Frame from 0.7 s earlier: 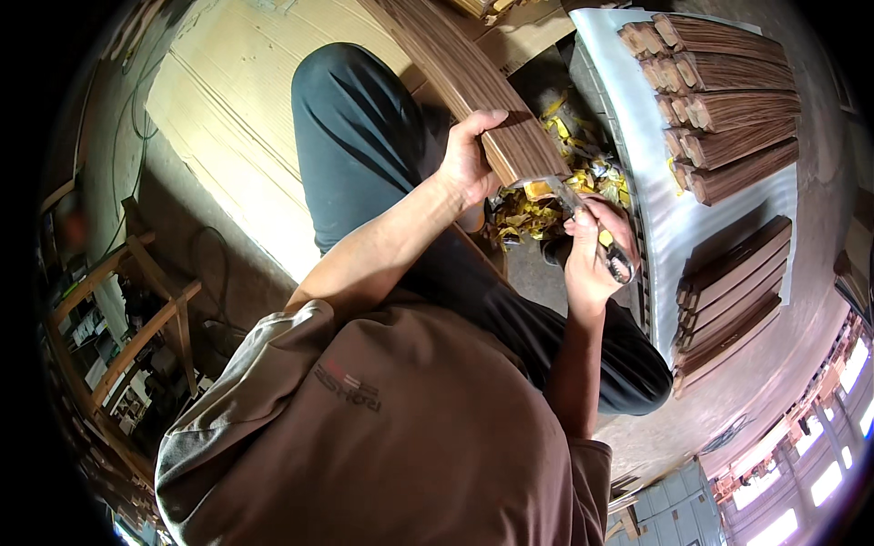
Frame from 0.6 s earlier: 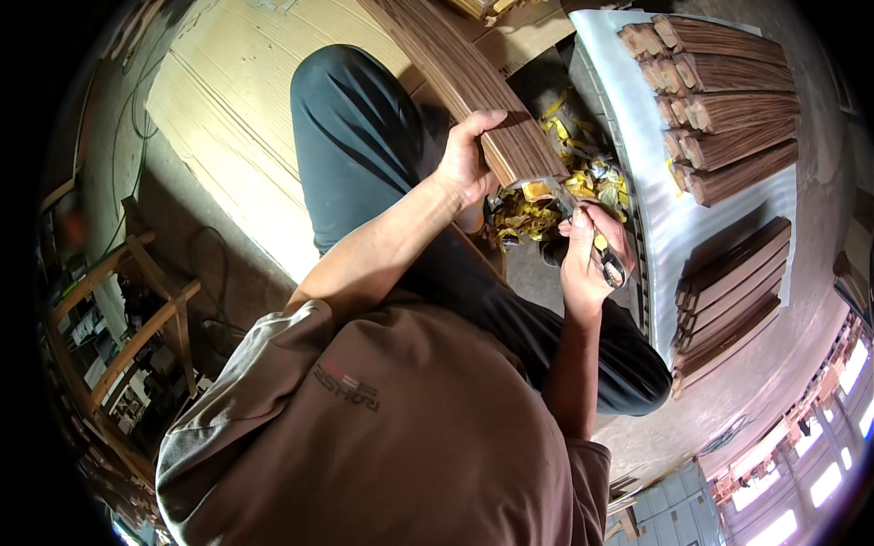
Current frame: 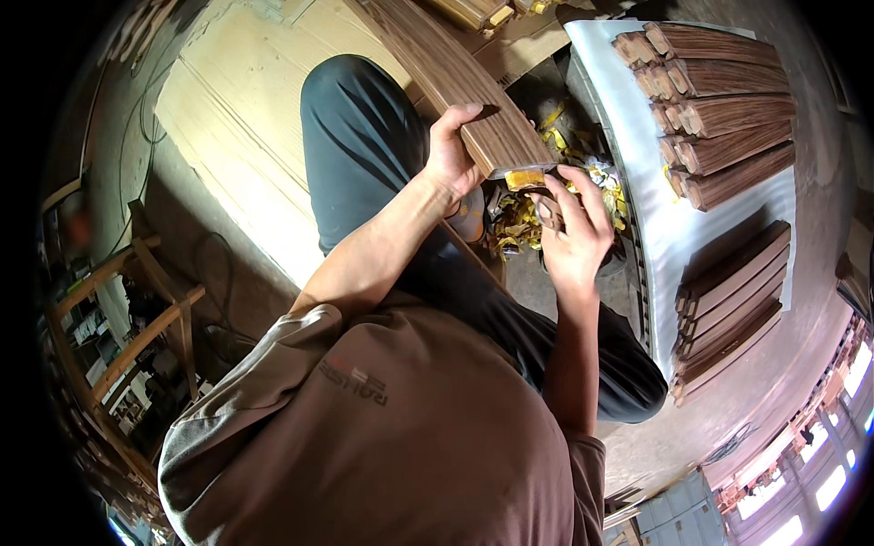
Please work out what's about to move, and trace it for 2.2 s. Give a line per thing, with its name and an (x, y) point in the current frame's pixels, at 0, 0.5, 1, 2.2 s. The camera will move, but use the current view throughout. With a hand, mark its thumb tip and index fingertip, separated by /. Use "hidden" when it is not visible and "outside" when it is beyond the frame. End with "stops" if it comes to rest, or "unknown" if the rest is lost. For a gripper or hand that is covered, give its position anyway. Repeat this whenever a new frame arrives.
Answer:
yellow and black utility knife: (550, 213) (594, 182) (660, 227) (614, 243)
strip of yellow tape: (526, 179) (540, 177) (535, 177) (554, 180)
left hand: (475, 103)/(510, 105) (480, 112)/(515, 101) (460, 115)/(505, 95) (489, 106)/(523, 91)
right hand: (550, 198)/(552, 178) (562, 180)/(562, 176) (639, 213)/(640, 206) (579, 222)/(585, 212)

